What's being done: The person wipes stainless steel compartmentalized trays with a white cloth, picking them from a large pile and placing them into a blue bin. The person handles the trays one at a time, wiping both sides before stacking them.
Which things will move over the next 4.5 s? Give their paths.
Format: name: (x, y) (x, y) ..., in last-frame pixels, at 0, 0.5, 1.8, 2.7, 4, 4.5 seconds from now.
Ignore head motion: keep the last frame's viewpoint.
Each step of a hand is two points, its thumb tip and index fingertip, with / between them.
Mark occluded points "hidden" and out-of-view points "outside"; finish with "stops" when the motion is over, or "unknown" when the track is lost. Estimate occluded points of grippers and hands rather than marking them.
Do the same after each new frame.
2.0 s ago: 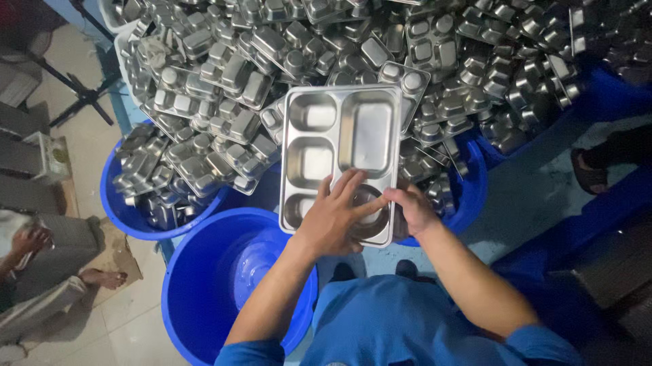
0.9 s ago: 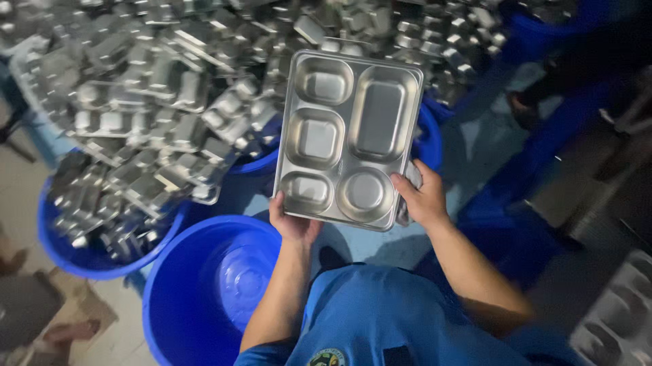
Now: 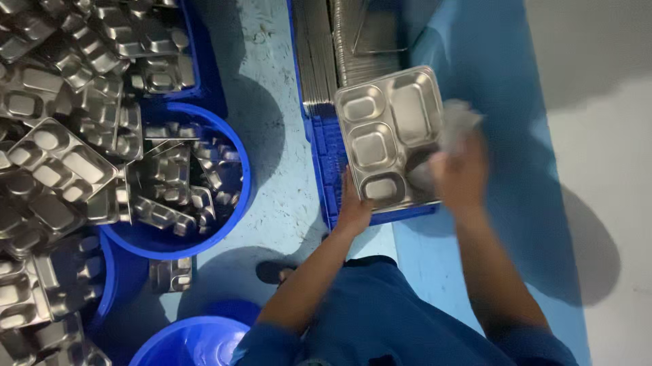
steel compartment tray: (392, 139) (397, 146) (343, 185) hidden hidden hidden
white cloth: (455, 127) (412, 176) (208, 227) (83, 268) (125, 228) (143, 193)
left hand: (375, 197)/(349, 165) (365, 188)/(349, 173) (212, 242)/(225, 221) (65, 289)/(63, 285) (134, 227)/(134, 224) (127, 225)/(122, 215)
right hand: (434, 157)/(451, 142) (394, 185)/(411, 169) (222, 210)/(193, 194) (122, 257)/(60, 238) (123, 226)/(128, 218) (131, 179)/(133, 178)

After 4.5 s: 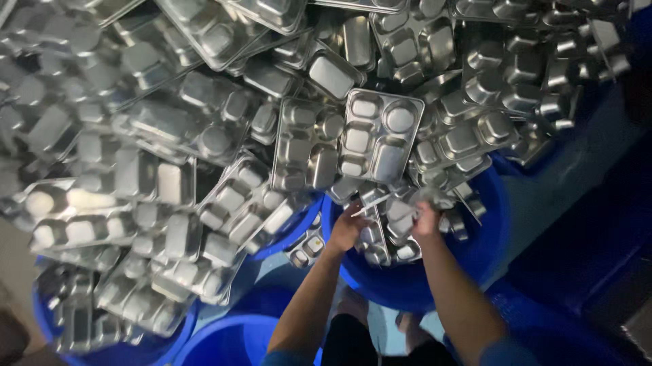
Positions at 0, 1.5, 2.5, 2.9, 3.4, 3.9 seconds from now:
steel compartment tray: (379, 137) (473, 346) outside outside outside hidden
white cloth: (407, 210) (555, 301) outside (506, 332) outside outside
left hand: (366, 221)/(365, 199) (414, 318)/(424, 287) outside outside outside outside
right hand: (418, 191)/(414, 185) (529, 302)/(522, 286) outside (517, 328)/(494, 303) outside outside

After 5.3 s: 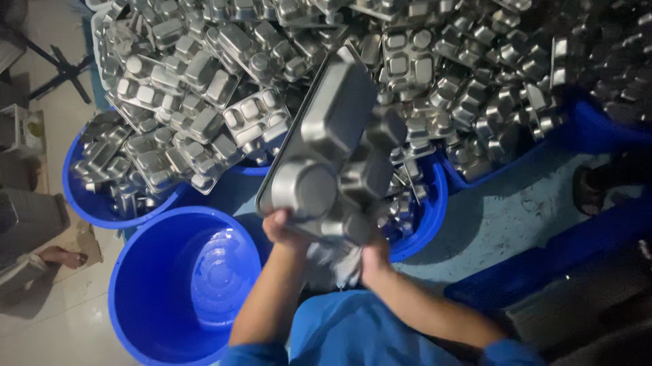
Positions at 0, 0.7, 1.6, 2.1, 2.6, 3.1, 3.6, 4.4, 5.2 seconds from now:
steel compartment tray: (334, 147) (349, 158) (340, 162) (355, 176) (391, 204) (381, 188) (369, 214) (494, 341) outside
white cloth: (334, 262) (418, 196) (461, 165) (412, 156) (387, 196) (356, 225) (351, 249) outside outside
left hand: (280, 215)/(293, 170) (396, 251)/(394, 180) (286, 214)/(300, 188) (312, 221)/(323, 191) (344, 234)/(350, 193) (329, 225)/(343, 185) (305, 245)/(328, 196) (416, 325)/(431, 309) outside
right hand: (377, 219)/(363, 213) (418, 217)/(395, 184) (445, 189)/(447, 173) (401, 192)/(414, 169) (381, 193)/(392, 177) (318, 268)/(325, 220) (348, 252)/(342, 241) outside outside

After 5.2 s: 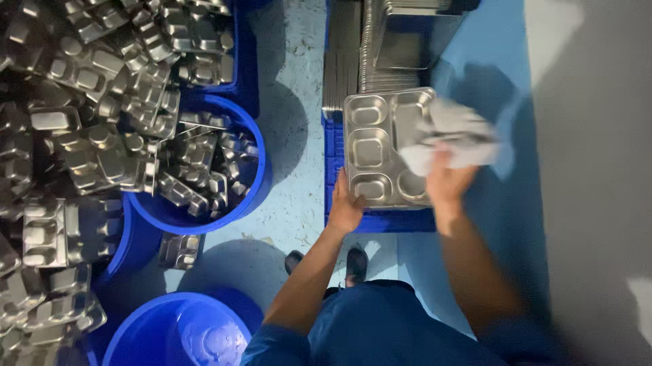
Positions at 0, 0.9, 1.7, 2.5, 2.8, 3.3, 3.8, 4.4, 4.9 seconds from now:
steel compartment tray: (99, 158) (99, 158) (99, 158) (99, 158) (99, 158) (99, 158) (99, 158) (102, 157) (111, 152)
white cloth: (450, 137) (345, 159) (242, 231) (133, 271) (133, 231) (148, 221) (127, 201) (143, 180) (176, 178)
left hand: (361, 197)/(339, 169) (340, 184)/(341, 176) (227, 241)/(221, 236) (94, 312)/(84, 307) (88, 289)/(93, 287) (146, 223)/(164, 222) (123, 201)/(113, 186) (93, 187)/(100, 187) (81, 184)/(92, 177)
right hand: (431, 144)/(444, 131) (362, 161)/(359, 154) (247, 232)/(226, 212) (172, 215)/(170, 211) (150, 192)/(153, 185) (137, 219)/(143, 217) (136, 190)/(140, 185) (144, 164)/(148, 167) (177, 166)/(182, 173)

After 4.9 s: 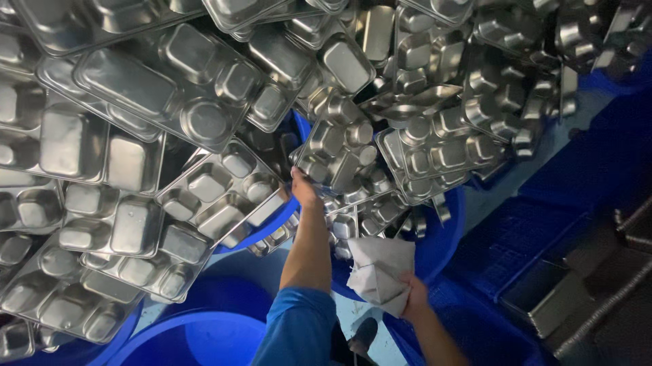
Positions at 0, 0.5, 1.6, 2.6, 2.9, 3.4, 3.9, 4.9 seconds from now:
steel compartment tray: (334, 145) (344, 182) (326, 326) outside outside outside outside outside
white cloth: (382, 272) (404, 245) outside outside outside outside outside outside
left hand: (291, 165)/(304, 165) (272, 225)/(294, 207) outside/(322, 359) outside outside outside outside outside
right hand: (403, 275)/(389, 269) (425, 246)/(409, 235) outside outside outside outside/(405, 349) outside outside

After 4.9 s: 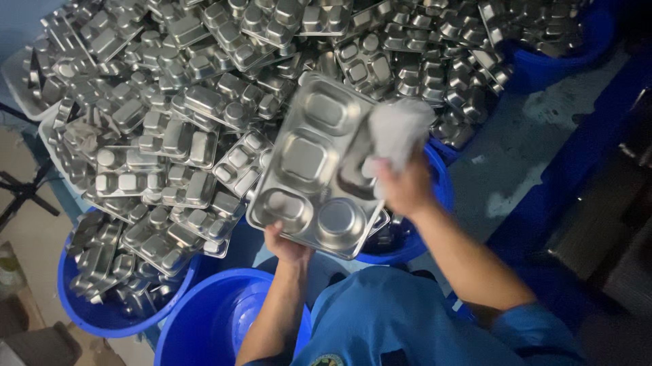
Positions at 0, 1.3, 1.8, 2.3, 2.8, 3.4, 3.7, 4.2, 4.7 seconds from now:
steel compartment tray: (321, 166) (331, 195) (334, 180) (290, 148) (315, 146) (339, 125) (511, 185) outside outside
white cloth: (397, 135) (391, 171) (340, 171) (304, 218) (366, 196) (438, 170) (445, 288) outside outside
left hand: (277, 221)/(286, 194) (280, 221)/(281, 194) (290, 216)/(290, 189) (256, 206)/(260, 177) (289, 217)/(285, 170) (277, 191)/(292, 164) (416, 230)/(428, 214) (559, 365)/(574, 332) outside/(578, 342)
right hand: (378, 167)/(383, 145) (379, 183)/(372, 163) (339, 216)/(323, 177) (320, 254)/(302, 217) (307, 228)/(296, 215) (437, 178)/(453, 161) (474, 266)/(476, 259) outside outside

